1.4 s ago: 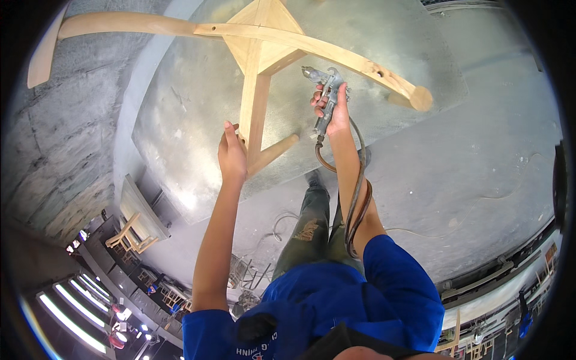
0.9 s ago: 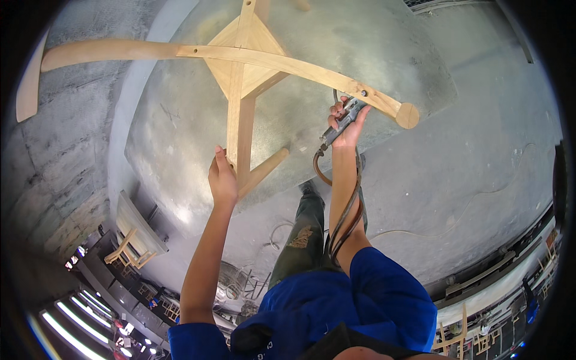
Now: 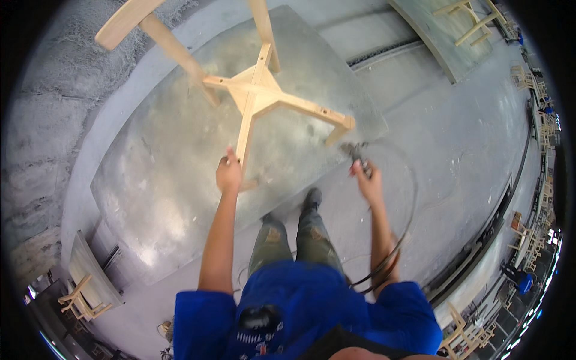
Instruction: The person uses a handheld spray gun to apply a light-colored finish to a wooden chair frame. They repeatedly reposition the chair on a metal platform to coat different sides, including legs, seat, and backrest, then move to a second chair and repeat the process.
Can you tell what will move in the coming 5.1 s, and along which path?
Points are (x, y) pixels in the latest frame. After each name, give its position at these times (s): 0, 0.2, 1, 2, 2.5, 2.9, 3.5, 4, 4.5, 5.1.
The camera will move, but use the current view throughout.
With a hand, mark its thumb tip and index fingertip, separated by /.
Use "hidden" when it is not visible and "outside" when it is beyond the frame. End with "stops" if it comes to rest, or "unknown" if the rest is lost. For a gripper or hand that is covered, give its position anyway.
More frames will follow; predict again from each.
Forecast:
metal spray gun: (357, 157) (382, 113) (259, 80) hidden hidden (264, 68) hidden outside (346, 294) (344, 267)
pair of gray and brown hoses: (392, 256) (428, 259) (420, 268) outside (452, 279) (342, 308) outside outside (339, 334) (319, 326)
left hand: (229, 147)/(230, 158) (231, 145)/(232, 156) (236, 144)/(240, 156) (244, 142)/(245, 149) (245, 141)/(247, 149) (239, 144)/(239, 149) (347, 318)/(361, 305) (321, 350)/(322, 342) (318, 353)/(312, 345) (278, 343)/(276, 334)
right hand: (352, 160)/(352, 162) (373, 125)/(385, 106) (267, 109)/(266, 75) unknown

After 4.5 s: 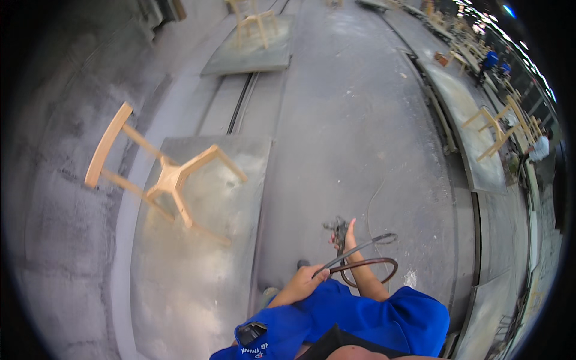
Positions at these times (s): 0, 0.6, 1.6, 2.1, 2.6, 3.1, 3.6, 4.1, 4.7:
metal spray gun: (339, 232) (293, 210) (219, 260) (182, 245) (148, 218) (153, 242) (116, 193) (240, 242) (294, 247)
pair of gray and brown hoses: (360, 255) (313, 256) (224, 263) (213, 290) (197, 272) (180, 258) (167, 229) (310, 241) (337, 246)
left hand: (329, 271)/(326, 276) (273, 286)/(278, 288) (204, 305)/(227, 315) (213, 314)/(225, 312) (207, 302)/(223, 308) (195, 301)/(211, 299) (130, 338)/(131, 333) (104, 327)/(111, 327) (215, 226)/(236, 231)
right hand: (356, 218)/(333, 228) (310, 193)/(290, 207) (220, 265)/(225, 258) (183, 250)/(186, 243) (151, 226)/(151, 215) (155, 247)/(157, 238) (121, 204)/(120, 190) (244, 253)/(249, 239) (299, 255)/(308, 249)

